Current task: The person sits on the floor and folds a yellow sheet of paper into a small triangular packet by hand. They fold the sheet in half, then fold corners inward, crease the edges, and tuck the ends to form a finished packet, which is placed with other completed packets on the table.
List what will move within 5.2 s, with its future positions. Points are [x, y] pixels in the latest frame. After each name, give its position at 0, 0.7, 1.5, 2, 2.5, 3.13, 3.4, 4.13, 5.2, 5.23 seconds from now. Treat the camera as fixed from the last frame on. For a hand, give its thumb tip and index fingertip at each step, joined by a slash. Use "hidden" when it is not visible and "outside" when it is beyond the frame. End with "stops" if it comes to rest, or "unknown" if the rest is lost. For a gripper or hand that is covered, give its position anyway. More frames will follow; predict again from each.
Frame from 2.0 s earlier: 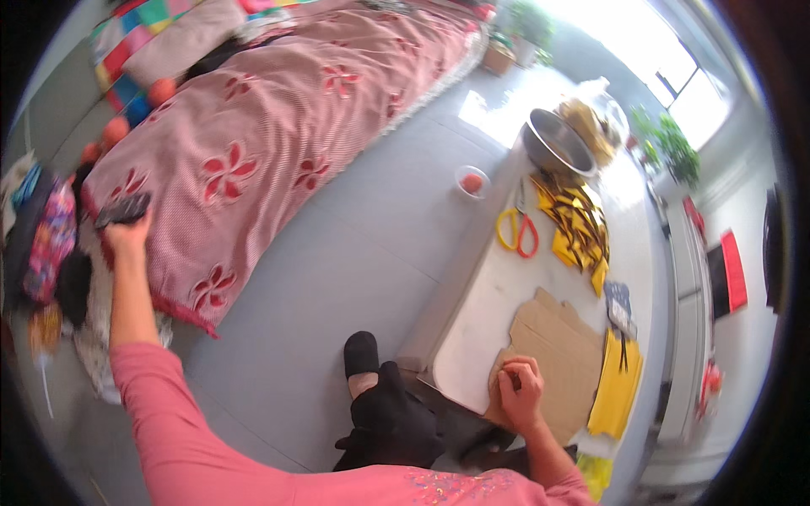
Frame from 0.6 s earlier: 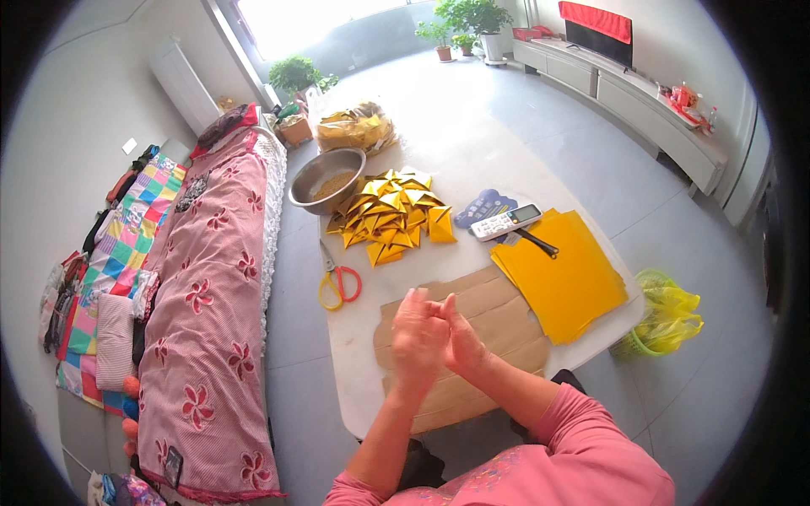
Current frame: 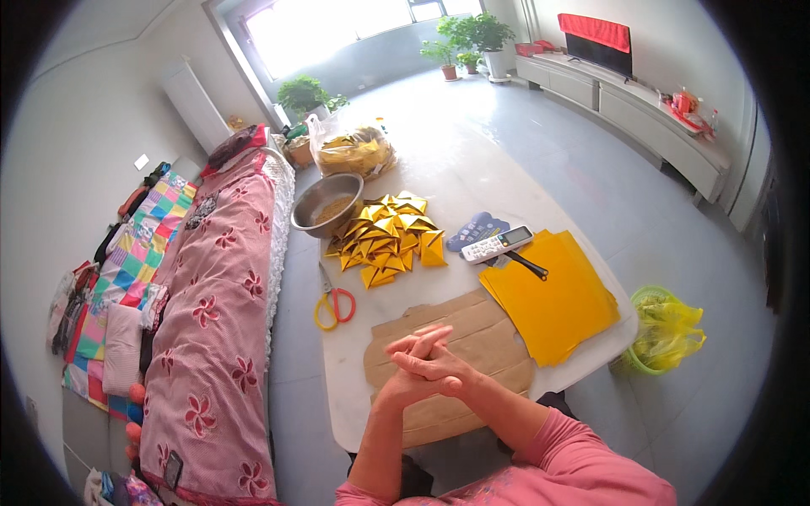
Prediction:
yellow-gold foil paper sheet with white back: [549, 296] [549, 296] [549, 296] [549, 296] [549, 296] [549, 296] [549, 296] [544, 298] [440, 355] [436, 355]
left hand: [460, 384]/[438, 328] [445, 352]/[441, 332] [479, 378]/[429, 324] [475, 375]/[431, 325] [439, 375]/[420, 332] [436, 384]/[419, 361] [440, 392]/[427, 367] [444, 390]/[429, 367] [421, 382]/[421, 354] [415, 381]/[417, 359]
right hand: [399, 357]/[386, 343] [402, 377]/[396, 371] [397, 383]/[396, 379] [397, 377]/[395, 375] [394, 368]/[399, 352] [527, 330]/[536, 304] [548, 349]/[558, 313] [543, 343]/[548, 329] [447, 403]/[442, 395] [445, 404]/[440, 397]

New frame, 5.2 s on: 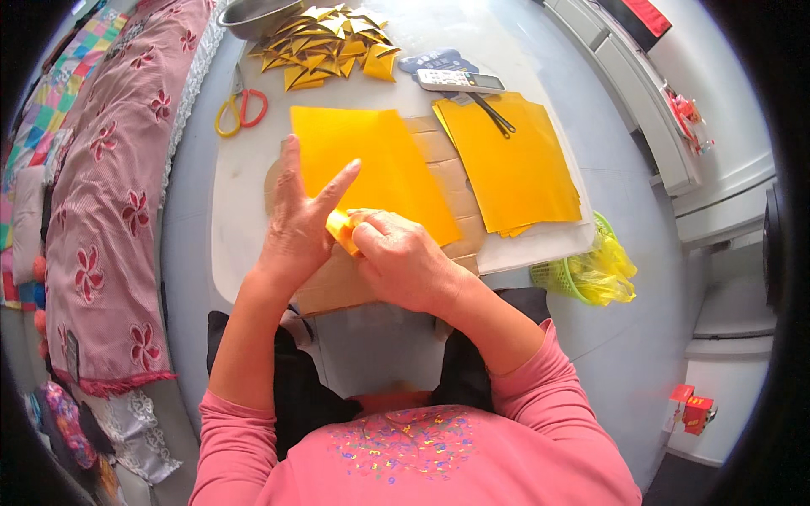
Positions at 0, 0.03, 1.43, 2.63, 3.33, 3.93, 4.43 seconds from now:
yellow-gold foil paper sheet with white back: [370, 173] [363, 175] [329, 198] [357, 219] [359, 224] [363, 222] [357, 228]
left hand: [334, 212]/[342, 171] [325, 210]/[335, 177] [249, 171]/[233, 147] [342, 264]/[347, 248] [300, 246]/[301, 246] [297, 224]/[296, 225] [293, 236]/[286, 221]
right hand: [367, 246]/[362, 233] [365, 247]/[359, 234] [415, 188]/[415, 178] [421, 232]/[438, 181] [441, 230]/[436, 224] [434, 213]/[447, 197] [435, 212]/[454, 180]

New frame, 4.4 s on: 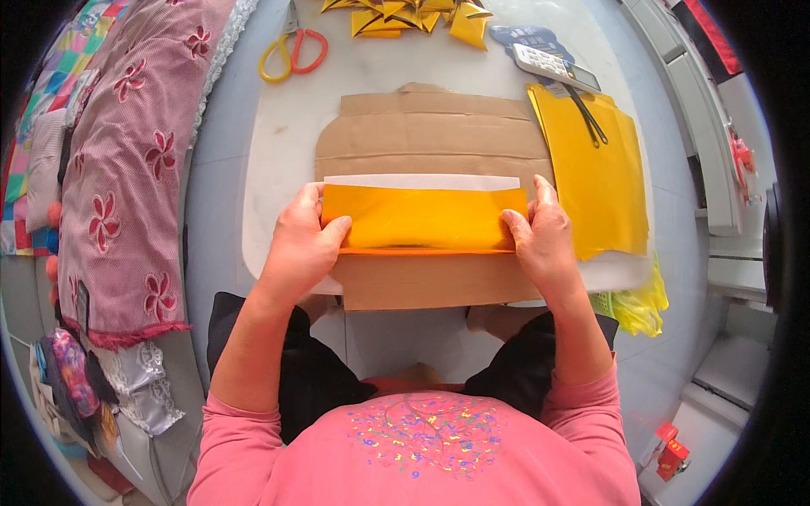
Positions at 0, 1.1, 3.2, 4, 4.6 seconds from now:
left hand: [346, 215]/[338, 193] [334, 220]/[311, 178] [331, 221]/[300, 175] stops
right hand: [510, 214]/[536, 181] [517, 211]/[545, 176] [513, 208]/[548, 172] stops

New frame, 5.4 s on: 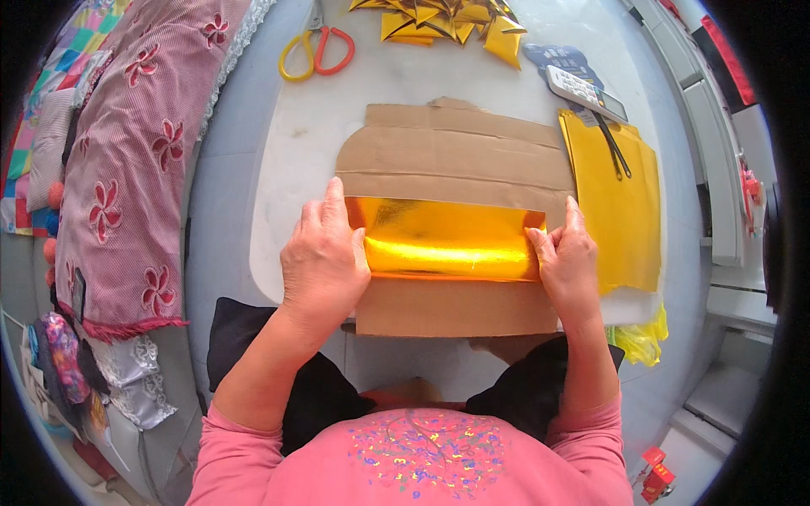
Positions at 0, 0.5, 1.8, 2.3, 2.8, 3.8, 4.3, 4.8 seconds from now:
left hand: [351, 232]/[331, 179] [383, 237]/[401, 199] [465, 298]/[455, 221] [451, 284]/[432, 223] [435, 263]/[407, 219] [480, 338]/[458, 244] [460, 339]/[431, 250] [410, 336]/[355, 262]
right hand: [537, 233]/[568, 200] [532, 229]/[562, 200] [478, 255]/[491, 202] [451, 269]/[447, 209] [445, 259]/[436, 210] [442, 267]/[424, 203] [441, 263]/[422, 208] [445, 256]/[424, 204]

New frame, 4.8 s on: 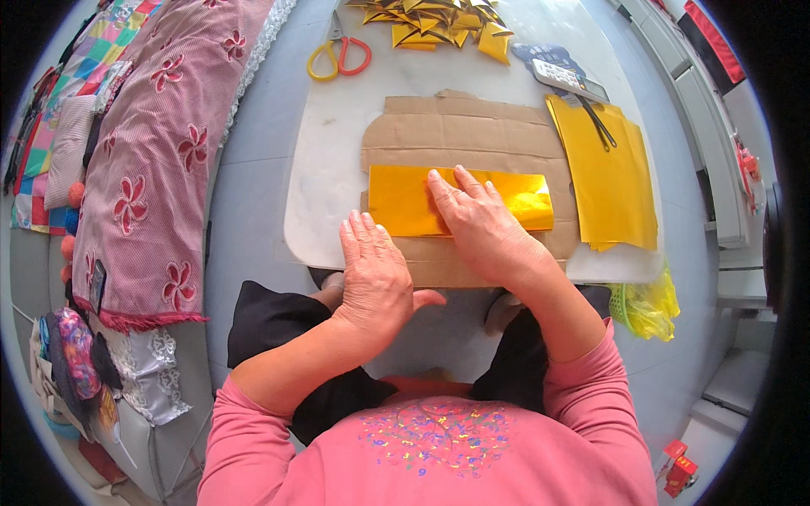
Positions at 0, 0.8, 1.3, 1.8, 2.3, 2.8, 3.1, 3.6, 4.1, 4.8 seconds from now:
yellow-gold foil paper sheet with white back: [461, 201] [462, 200] [463, 201] [454, 203] [460, 203] [461, 203] [460, 204] [452, 203] [459, 202] [452, 221]
left hand: [432, 300]/[380, 227] [484, 306]/[463, 213] [504, 306]/[517, 234] [522, 268]/[530, 226] [525, 264]/[534, 226] [471, 307]/[467, 223] [423, 293]/[376, 228] [462, 286]/[429, 208] [476, 279]/[477, 222] [438, 234]/[435, 229]
right hand: [459, 218]/[438, 174] [457, 221]/[439, 172] [447, 219]/[432, 173] [439, 221]/[434, 179] [441, 222]/[428, 176] [444, 229]/[435, 173] [453, 220]/[439, 171] [500, 174]/[493, 133] [541, 187]/[551, 153] [498, 280]/[487, 244]

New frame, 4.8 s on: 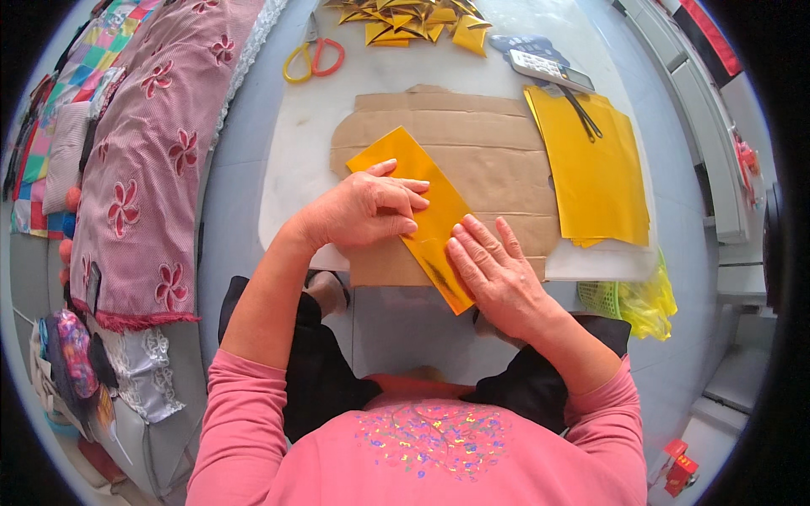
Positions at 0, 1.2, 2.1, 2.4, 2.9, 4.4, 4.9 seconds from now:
yellow-gold foil paper sheet with white back: [421, 218] [428, 211] [428, 201] stops
left hand: [407, 231]/[404, 227] [425, 273]/[431, 262] [435, 248]/[427, 248] [433, 250]/[424, 248] [430, 247]/[424, 245] stops
right hand: [473, 278]/[458, 241] [463, 300]/[464, 284] [474, 273]/[498, 241] [431, 325]/[439, 267] [427, 321]/[430, 267] [436, 305]/[432, 264] [437, 306]/[434, 264]

